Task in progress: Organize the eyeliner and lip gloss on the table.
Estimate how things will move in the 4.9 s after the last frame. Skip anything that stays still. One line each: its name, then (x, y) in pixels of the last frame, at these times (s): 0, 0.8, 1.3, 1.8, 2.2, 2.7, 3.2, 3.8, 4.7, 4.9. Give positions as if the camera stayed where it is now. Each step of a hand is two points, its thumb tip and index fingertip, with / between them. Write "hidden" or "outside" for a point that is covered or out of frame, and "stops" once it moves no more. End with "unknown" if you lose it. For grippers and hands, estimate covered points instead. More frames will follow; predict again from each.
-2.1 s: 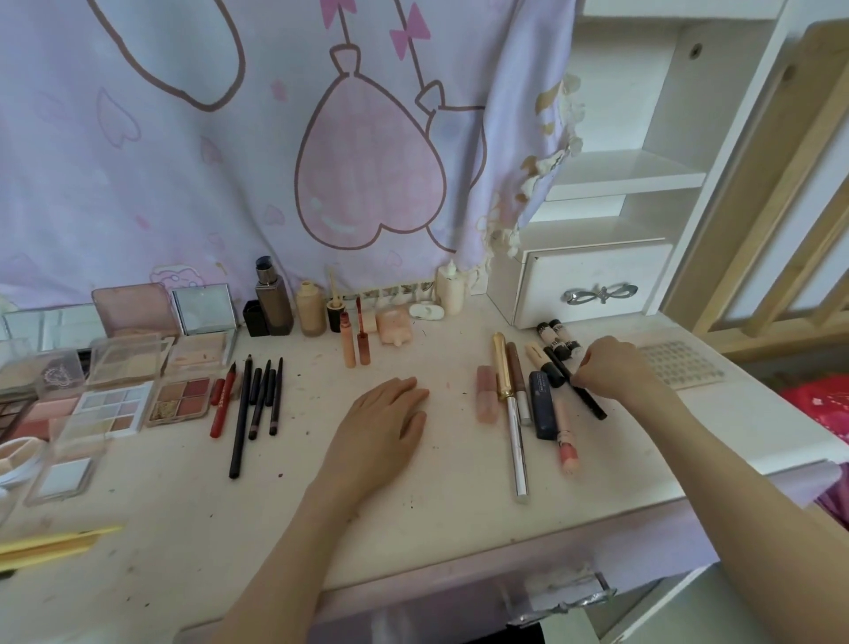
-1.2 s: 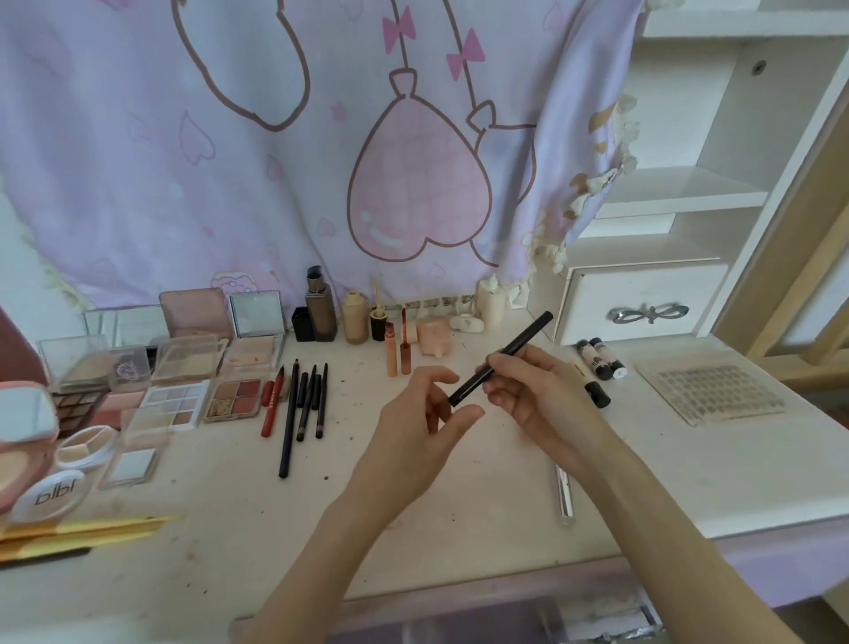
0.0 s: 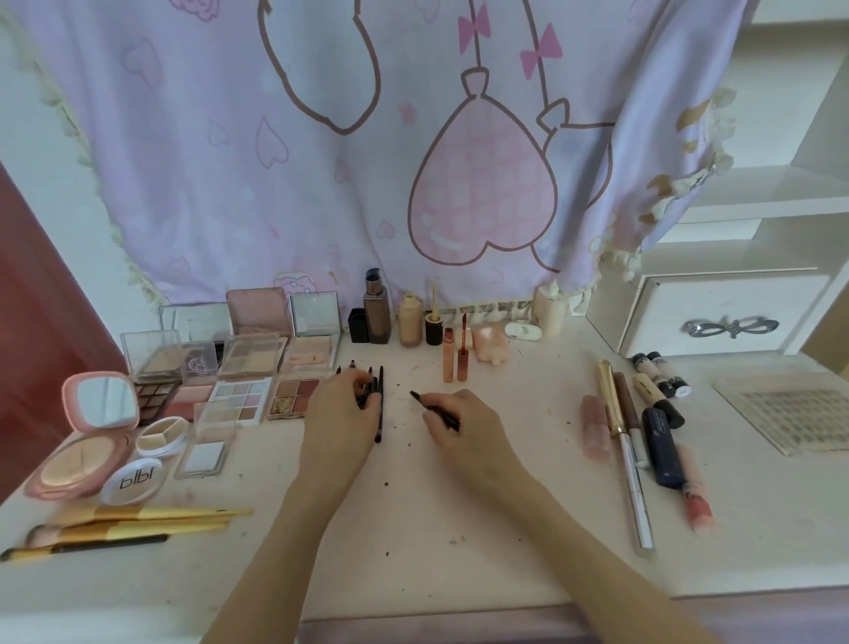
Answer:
black eyeliner pen: (438, 412) (417, 421) (392, 413) (394, 412) stops
black eyeliner cap: (370, 389) (394, 397) stops
pink lip gloss tube: (597, 434) (597, 434) (597, 434) (597, 434) (593, 428) (588, 419) (524, 420) (503, 420) stops
left hand: (372, 386)/(367, 368) (388, 379)/(386, 378) (381, 414)/(380, 410) (391, 408)/(388, 397) (505, 429)/(509, 393) (523, 430)/(528, 395) (543, 433)/(532, 406) (479, 381)/(494, 420) (479, 384)/(492, 413) (484, 385)/(500, 415)
right hand: (427, 406)/(418, 387) (426, 414)/(408, 394) (404, 412)/(393, 382) (417, 409)/(402, 382) (564, 421)/(568, 401) (589, 407)/(601, 408) (546, 381)/(535, 419) (514, 402)/(520, 399) (519, 418)/(522, 398) (519, 401)/(524, 417)

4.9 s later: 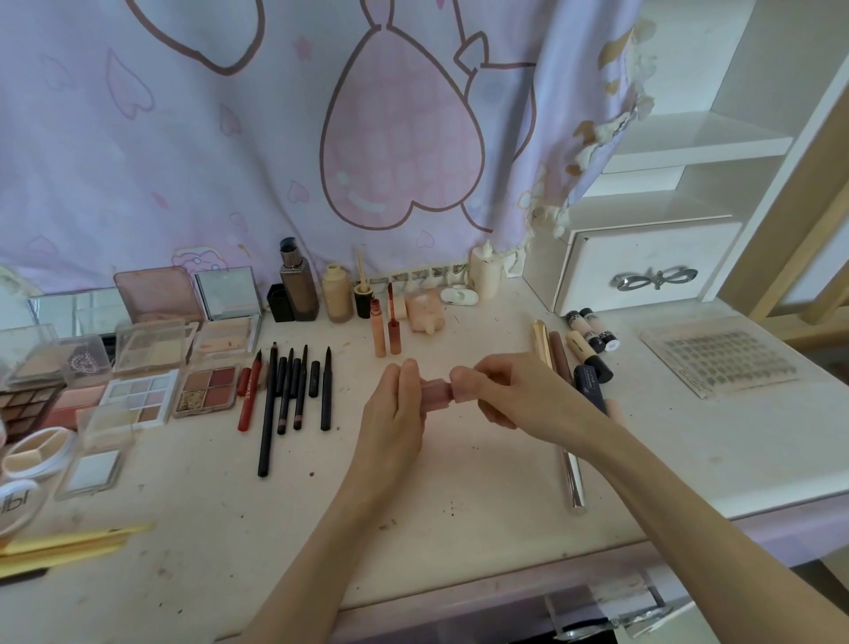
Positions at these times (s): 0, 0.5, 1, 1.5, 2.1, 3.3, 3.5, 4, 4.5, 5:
pink lip gloss tube: (434, 394) (441, 390) (448, 383) (439, 380) (430, 359) (439, 331) stops
pink lip gloss cap with applicator: (464, 388) (470, 366) (477, 357) (506, 326) (478, 327) (457, 334) stops
silver mascara tube: hidden hidden hidden hidden hidden hidden hidden (581, 453) (550, 451) (521, 415)
left hand: (410, 359)/(429, 389) (469, 397)/(454, 371) (454, 383)/(463, 375) (445, 377)/(451, 372) (436, 352)/(437, 358) (436, 332)/(425, 319) (443, 349)/(436, 337) (477, 406)/(476, 365) (498, 411)/(488, 337) (497, 409)/(491, 395)
right hand: (446, 373)/(454, 389) (458, 353)/(462, 368) (475, 351)/(457, 333) (508, 308)/(502, 325) (470, 323)/(470, 321) (464, 334)/(470, 313) (514, 328)/(511, 322) (540, 437)/(586, 447) (527, 425)/(540, 444) (538, 378)/(561, 401)

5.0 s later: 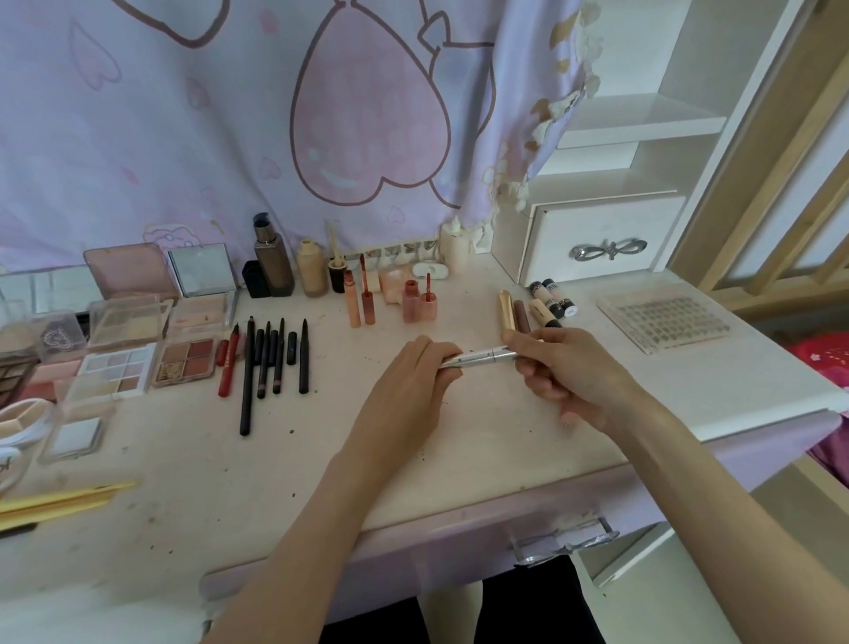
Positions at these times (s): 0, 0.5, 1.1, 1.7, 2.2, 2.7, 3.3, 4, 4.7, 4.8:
silver mascara tube: (478, 357) (456, 340) (396, 331) (385, 348) (392, 348) (387, 365) (384, 380) (350, 385) (339, 418) (338, 418)
silver mascara wand: hidden hidden hidden hidden (436, 328) (435, 353) (453, 357) (425, 378) (391, 401) (377, 409)
left hand: (463, 364)/(458, 354) (427, 348)/(433, 372) (382, 329)/(380, 344) (394, 357)/(377, 346) (379, 349)/(380, 358) (381, 359)/(378, 357) (373, 369)/(378, 368) (352, 371)/(347, 382) (346, 404)/(336, 420) (345, 405)/(336, 424)
right hand: (499, 335)/(519, 353) (477, 306)/(476, 317) (430, 307)/(426, 307) (416, 313)/(416, 325) (419, 331)/(415, 334) (422, 356)/(408, 353) (449, 360)/(435, 356) (428, 380)/(424, 385) (387, 404)/(391, 405) (376, 411)/(379, 420)

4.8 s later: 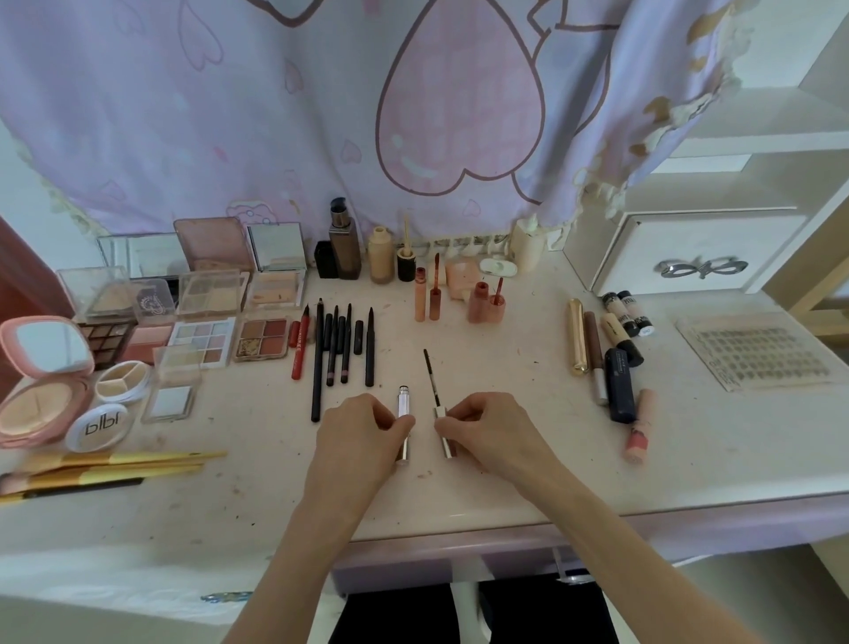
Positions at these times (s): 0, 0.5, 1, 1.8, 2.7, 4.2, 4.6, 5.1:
silver mascara wand: (440, 416) (422, 419) (417, 420) hidden (414, 424) stops
pink lipstick: (638, 441) (638, 441) (638, 441) (638, 441) (698, 430) (571, 383) (590, 372) (594, 302)
pale pink lipstick cap: (645, 405) (645, 405) (645, 405) (645, 405) (679, 398) (525, 369) (498, 353) (535, 336)
left hand: (410, 408)/(402, 427) (406, 416)/(403, 419) (402, 418)/(399, 419) (429, 387)/(419, 362) (593, 447)/(588, 420) (548, 363)/(542, 370) (509, 344)/(514, 345) (547, 332)/(540, 325)
right hand: (439, 418)/(442, 427) (417, 421)/(427, 424) (417, 420)/(421, 422) (462, 402)/(462, 398) (689, 416)/(696, 411) (541, 383)/(540, 388) (571, 370)/(558, 376) (584, 299)/(575, 316)

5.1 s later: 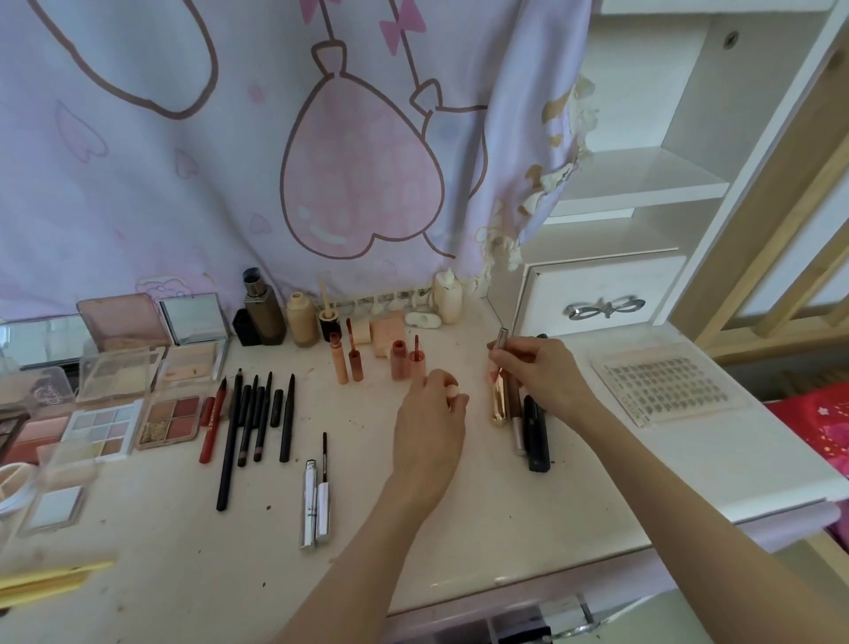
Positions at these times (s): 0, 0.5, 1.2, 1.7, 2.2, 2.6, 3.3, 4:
pink lipstick: (499, 355) (480, 348) stops
pale pink lipstick cap: (451, 390) hidden hidden (460, 360) stops
dark navy lip tint bottle: (536, 441) (536, 441) (536, 441) (536, 441) (557, 445) (532, 418) (421, 451) (438, 419)
left hand: (461, 386)/(455, 380) (456, 362)/(461, 337) (457, 355)/(450, 318) (470, 400)/(466, 365) (468, 421)/(465, 388) (506, 446)/(497, 362) (432, 455)/(414, 445) (359, 414)/(355, 390)
right hand: (493, 350)/(487, 368) (479, 345)/(478, 365) (478, 353)/(477, 336) (529, 383)/(544, 387) (545, 426)/(569, 450) (534, 408)/(532, 427) (405, 451)/(425, 471) (425, 427)/(416, 429)

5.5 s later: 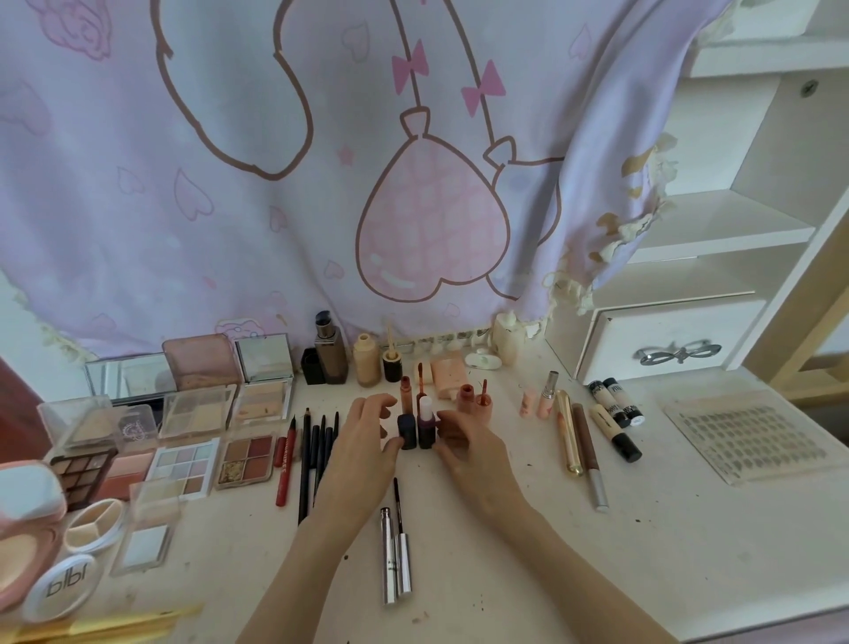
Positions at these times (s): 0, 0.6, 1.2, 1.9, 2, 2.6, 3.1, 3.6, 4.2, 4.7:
gold mascara tube: (568, 433) (568, 433) (565, 431) (601, 406) (574, 415) (543, 467) (483, 451) (481, 454) (504, 461) (506, 471)
left hand: (400, 428)/(397, 391) (531, 489)/(523, 445) (533, 502)/(527, 466) (530, 469)/(516, 409) (543, 460)/(534, 385) (540, 480)/(520, 466) (485, 470)/(473, 465) (482, 469)/(470, 464) (509, 468)/(493, 450) (508, 483)/(495, 512)
right hand: (436, 439)/(434, 411) (552, 450)/(580, 433) (567, 441)/(586, 432) (634, 437)/(637, 465) (615, 441)/(625, 468) (550, 442)/(545, 463) (533, 397)/(540, 385) (536, 404)/(539, 407) (527, 422)/(532, 476) (517, 449)/(528, 478)

